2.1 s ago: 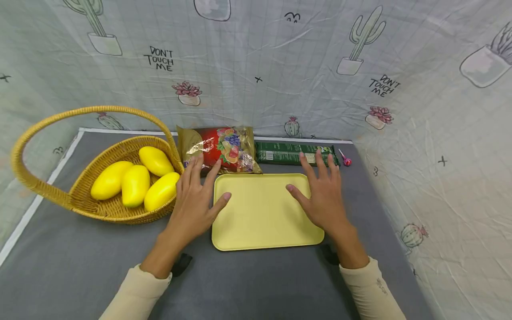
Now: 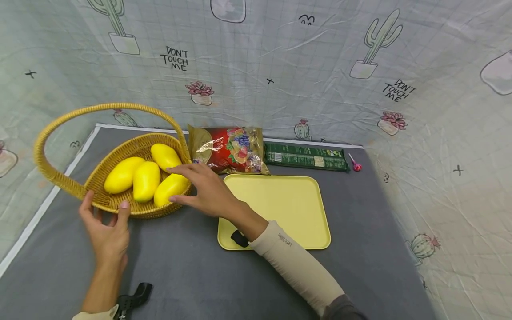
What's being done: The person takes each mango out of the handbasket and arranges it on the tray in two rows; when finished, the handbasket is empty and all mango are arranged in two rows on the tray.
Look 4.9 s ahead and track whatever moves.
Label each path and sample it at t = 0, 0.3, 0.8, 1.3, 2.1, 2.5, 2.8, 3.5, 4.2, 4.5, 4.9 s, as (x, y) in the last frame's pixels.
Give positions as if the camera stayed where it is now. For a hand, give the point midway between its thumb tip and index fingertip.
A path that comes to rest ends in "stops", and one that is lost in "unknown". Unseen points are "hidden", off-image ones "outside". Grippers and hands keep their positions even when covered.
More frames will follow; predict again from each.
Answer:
yellow mango: (171, 190) (170, 190) (169, 191) (165, 192) (161, 179) (170, 173) (182, 169) (218, 171) (235, 181) (238, 182) (239, 183)
right hand: (165, 186) (159, 188) (158, 191) (155, 194) (154, 175) (163, 170) (177, 165) (212, 167) (229, 177) (232, 178) (223, 175)

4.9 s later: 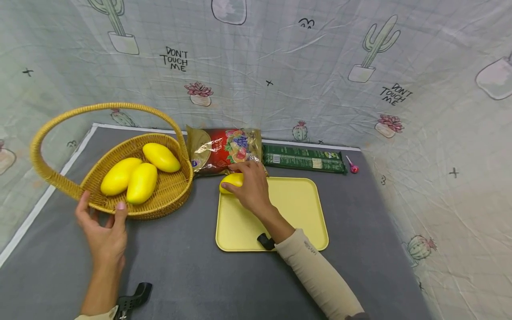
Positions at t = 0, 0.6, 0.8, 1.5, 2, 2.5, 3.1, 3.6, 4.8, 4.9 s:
yellow mango: (142, 183) (142, 183) (142, 183) (141, 183) (141, 185) (143, 182) (153, 177) (173, 177) (245, 178) (250, 178)
right hand: (222, 176) (170, 181) (157, 181) (133, 174) (129, 182) (130, 181) (141, 177) (162, 179) (240, 179) (246, 179)

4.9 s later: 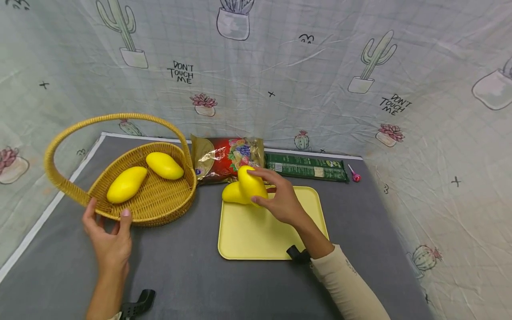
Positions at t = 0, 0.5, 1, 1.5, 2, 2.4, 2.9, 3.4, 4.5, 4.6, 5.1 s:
yellow mango: (252, 185) (276, 187) (282, 194) (281, 196) (283, 193) stops
right hand: (249, 186) (272, 187) (278, 193) (276, 194) (280, 193) (270, 187) (235, 180) (193, 178) (148, 164) stops

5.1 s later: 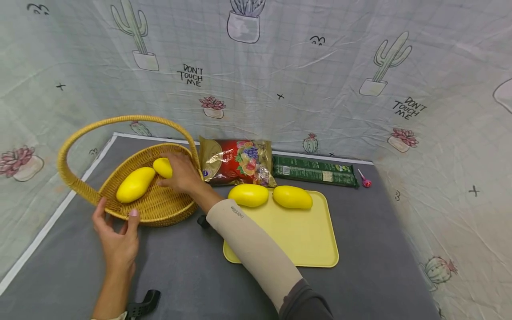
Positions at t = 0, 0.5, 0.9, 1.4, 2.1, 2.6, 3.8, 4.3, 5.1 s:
yellow mango: (166, 168) (161, 182) (159, 190) (159, 185) (165, 188) (200, 201) (244, 219) (244, 225) (248, 224)
right hand: (156, 167) (157, 183) (155, 192) (155, 186) (162, 192) (197, 204) (241, 224) (237, 223) (177, 197)

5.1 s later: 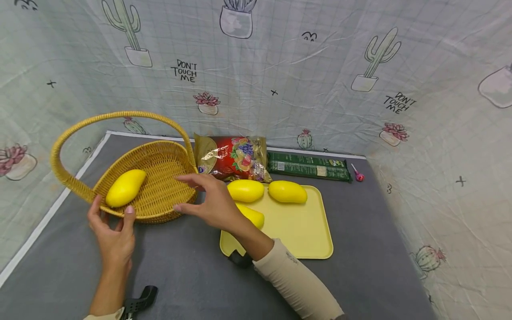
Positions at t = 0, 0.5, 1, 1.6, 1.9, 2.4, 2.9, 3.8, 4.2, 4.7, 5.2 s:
yellow mango: (126, 188) (126, 188) (126, 188) (128, 189) (128, 188) (131, 183) (131, 185) (175, 213) (206, 220) (244, 220) (279, 216)
right hand: (172, 193) (139, 183) (121, 181) (119, 183) (120, 184) (123, 179) (126, 183) (170, 217) (204, 224) (244, 224) (278, 219)

